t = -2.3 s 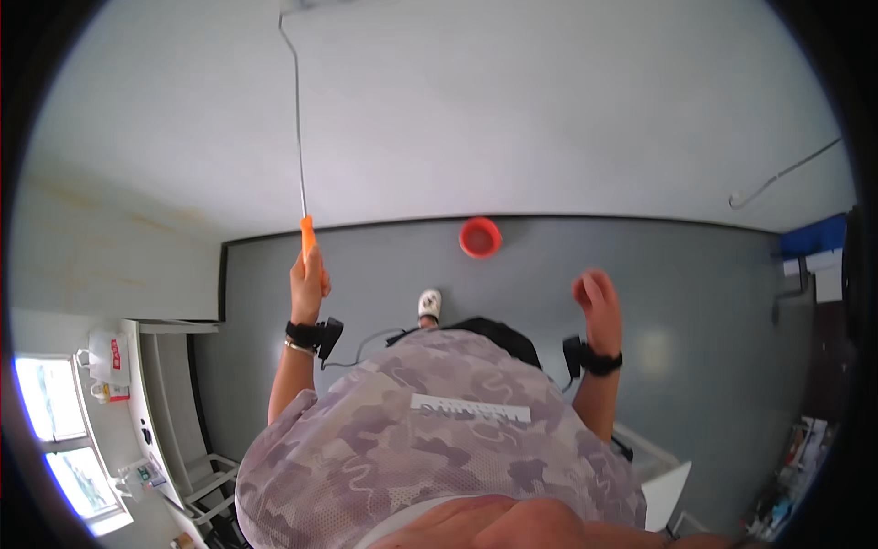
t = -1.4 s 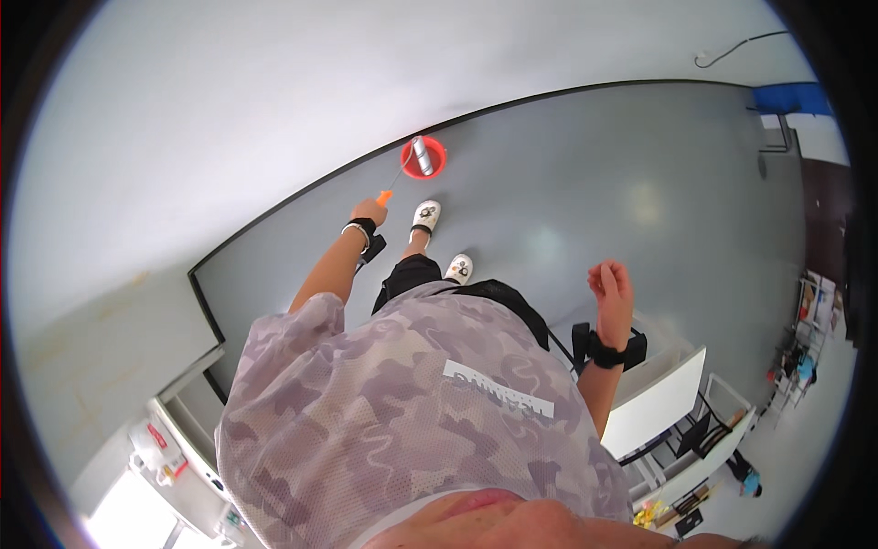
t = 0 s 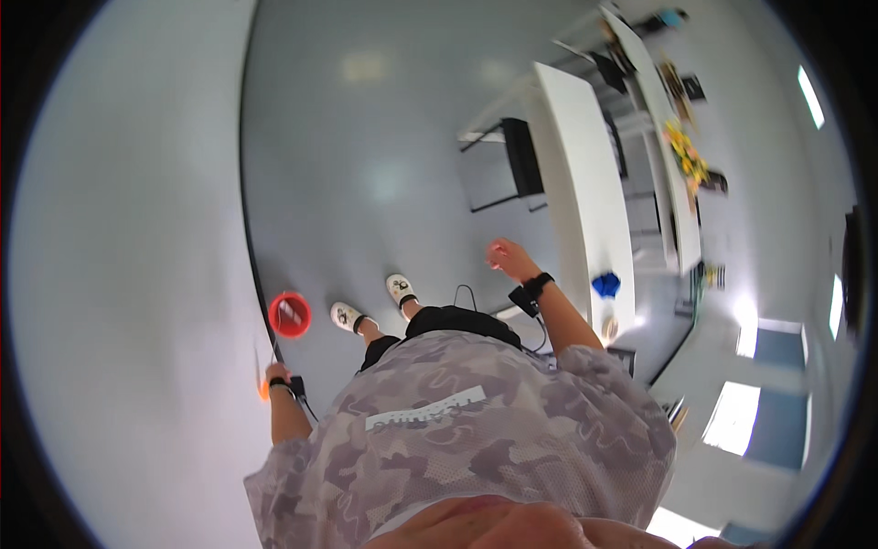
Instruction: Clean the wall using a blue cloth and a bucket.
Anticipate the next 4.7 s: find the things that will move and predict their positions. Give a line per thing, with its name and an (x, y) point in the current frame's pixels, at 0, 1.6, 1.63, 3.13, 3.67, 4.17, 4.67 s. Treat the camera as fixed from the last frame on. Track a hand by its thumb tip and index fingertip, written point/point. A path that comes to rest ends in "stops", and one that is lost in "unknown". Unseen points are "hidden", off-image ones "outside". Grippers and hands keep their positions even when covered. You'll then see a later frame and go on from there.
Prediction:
paint roller with orange handle: (273, 354) (338, 374) (338, 374) hidden hidden hidden hidden
blue cloth: (605, 284) (574, 206) (579, 205) hidden hidden hidden hidden
left hand: (288, 371)/(287, 370) (415, 269)/(401, 257) (426, 269)/(409, 254) (51, 317)/(43, 291) (61, 310)/(52, 288) (68, 328)/(59, 302) (61, 321)/(56, 297)
right hand: (487, 249)/(487, 250) (508, 197)/(508, 195) (504, 201)/(504, 199) (150, 29)/(150, 27) (86, 91)/(92, 73) unknown

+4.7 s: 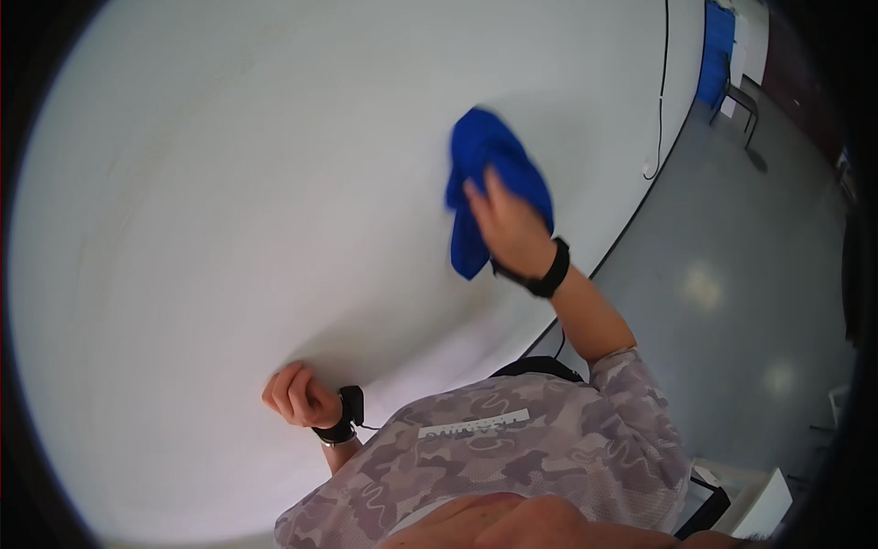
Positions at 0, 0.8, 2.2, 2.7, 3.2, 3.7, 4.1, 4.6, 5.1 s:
blue cloth: (491, 167) (468, 187) (480, 98) (485, 62) (487, 19) (541, 16) outside (420, 27) (411, 162)
right hand: (471, 190)/(478, 168) (421, 215)/(427, 213) (405, 161)/(425, 139) (410, 91)/(436, 79) (399, 55)/(431, 47) (438, 20)/(478, 10) outside (349, 78)/(388, 50) (360, 224)/(368, 184)

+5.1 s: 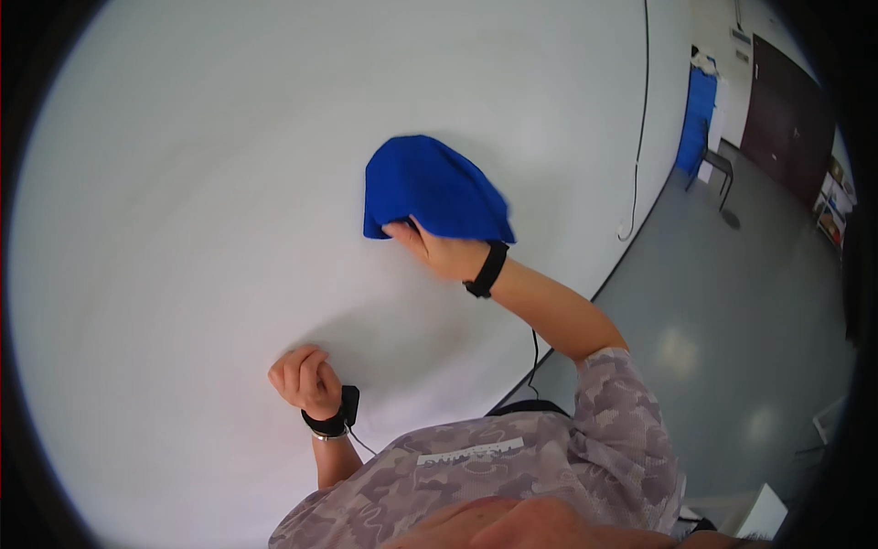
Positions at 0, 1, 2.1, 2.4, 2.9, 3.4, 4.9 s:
blue cloth: (434, 188) (473, 279) (482, 227) (484, 226) (523, 152) (521, 129) (459, 215)
left hand: (314, 357)/(323, 350) (333, 341)/(347, 341) (300, 356)/(312, 342) (299, 361)/(311, 346) (296, 354)/(311, 339) (294, 354)/(308, 340) (301, 352)/(312, 341)
right hand: (389, 228)/(397, 201) (441, 287)/(448, 287) (446, 248)/(445, 233) (444, 251)/(442, 233) (491, 160)/(495, 163) (491, 136)/(496, 147) (426, 244)/(413, 218)

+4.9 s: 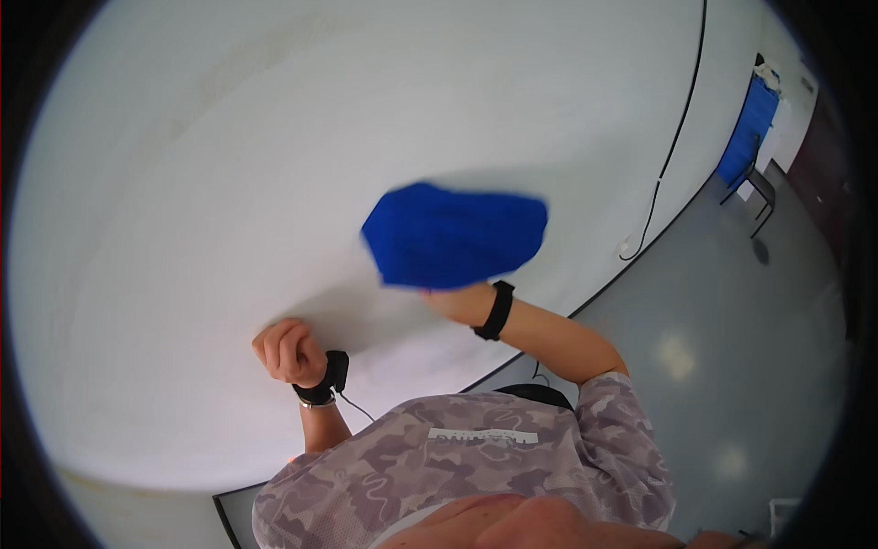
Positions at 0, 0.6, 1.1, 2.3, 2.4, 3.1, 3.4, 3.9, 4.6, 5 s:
blue cloth: (453, 236) (498, 143) (429, 282) (522, 249) (501, 262) (538, 226) (560, 221) (555, 177) (542, 254) (509, 209)
left hand: (295, 332)/(305, 325) (297, 331)/(306, 325) (293, 333)/(303, 326) (282, 331)/(296, 321) (283, 330)/(295, 320) (288, 331)/(301, 324) (283, 336)/(295, 325) (284, 334)/(296, 325) (284, 328)/(295, 319) (313, 326)/(326, 323)
right hand: (415, 259)/(405, 235) (448, 165)/(460, 167) (404, 298)/(389, 278) (500, 254)/(504, 251) (487, 258)/(490, 253) (508, 211)/(516, 200) (556, 199)/(557, 206) (507, 155)/(517, 147) (549, 237)/(544, 237) (462, 192)/(473, 175)

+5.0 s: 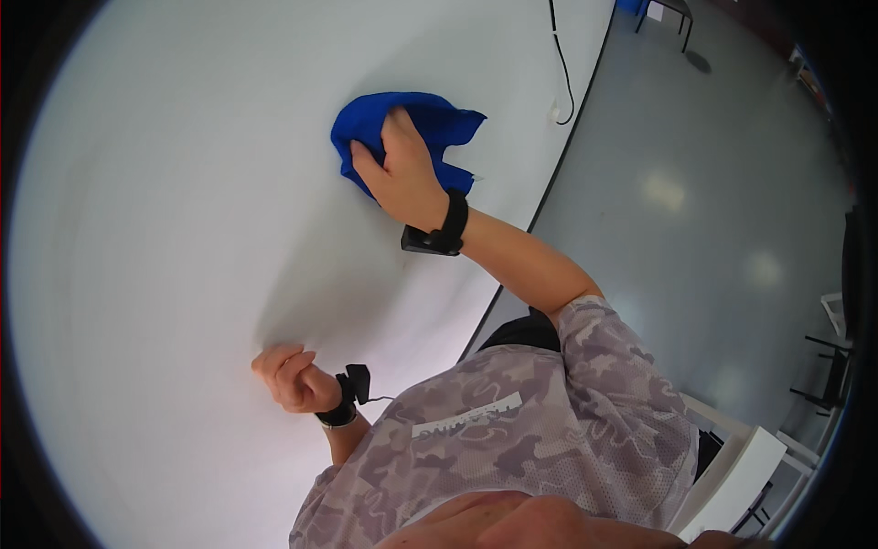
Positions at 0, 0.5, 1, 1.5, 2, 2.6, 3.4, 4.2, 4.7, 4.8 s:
blue cloth: (412, 135) (423, 137) (382, 171) (456, 69) (460, 60) (455, 65) (459, 81) (454, 98) (449, 131) (445, 121)
left hand: (299, 359)/(307, 349) (299, 357)/(309, 351) (287, 371)/(294, 355) (281, 370)/(288, 357) (280, 374)/(283, 360) (277, 376)/(280, 362) (278, 372)/(281, 358) (280, 372)/(284, 359) stops
right hand: (355, 147)/(357, 124) (388, 137)/(393, 134) (355, 220)/(329, 186) (426, 96)/(430, 57) (425, 91)/(431, 51) (422, 105)/(425, 66) (430, 110)/(428, 73) (427, 132)/(420, 97) (420, 173)/(412, 131) (415, 165)/(405, 125)

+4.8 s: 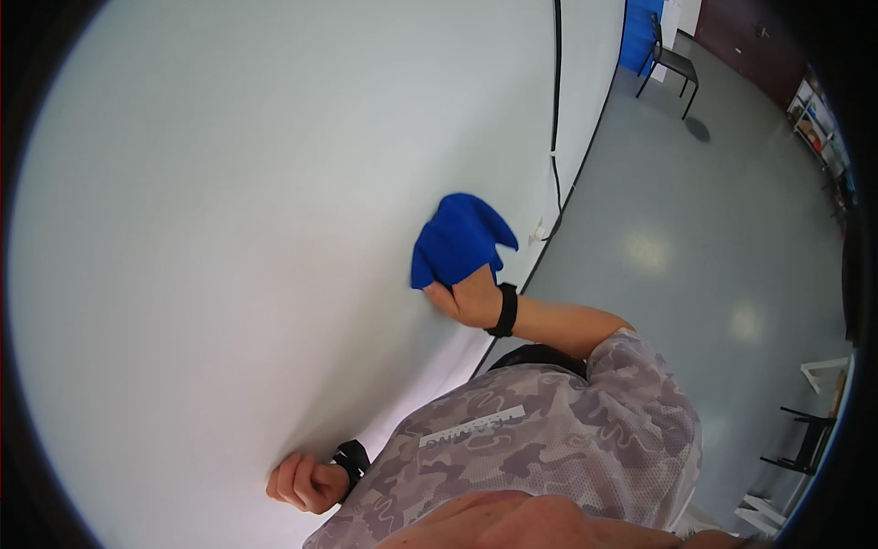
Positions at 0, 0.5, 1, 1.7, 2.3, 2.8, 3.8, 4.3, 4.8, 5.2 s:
blue cloth: (460, 240) (466, 249) (490, 69) (519, 43) (505, 220) (452, 126) (413, 196) (390, 325) (409, 353) (372, 368)
left hand: (303, 462)/(304, 451) (299, 462)/(302, 451) (301, 461)/(304, 451) (301, 462)/(305, 451) (300, 464)/(302, 455) (298, 453)/(300, 442) (305, 443)/(305, 434) (343, 377)/(333, 368) (407, 376)/(405, 367) (359, 374)/(349, 362)
right hand: (425, 282)/(420, 241) (431, 280)/(427, 243) (444, 113)/(458, 67) (521, 23)/(506, 15) (498, 205)/(499, 197) (393, 206)/(400, 135) (375, 258)/(378, 221) (386, 334)/(401, 325) (412, 306)/(409, 317) (444, 351)/(438, 346)

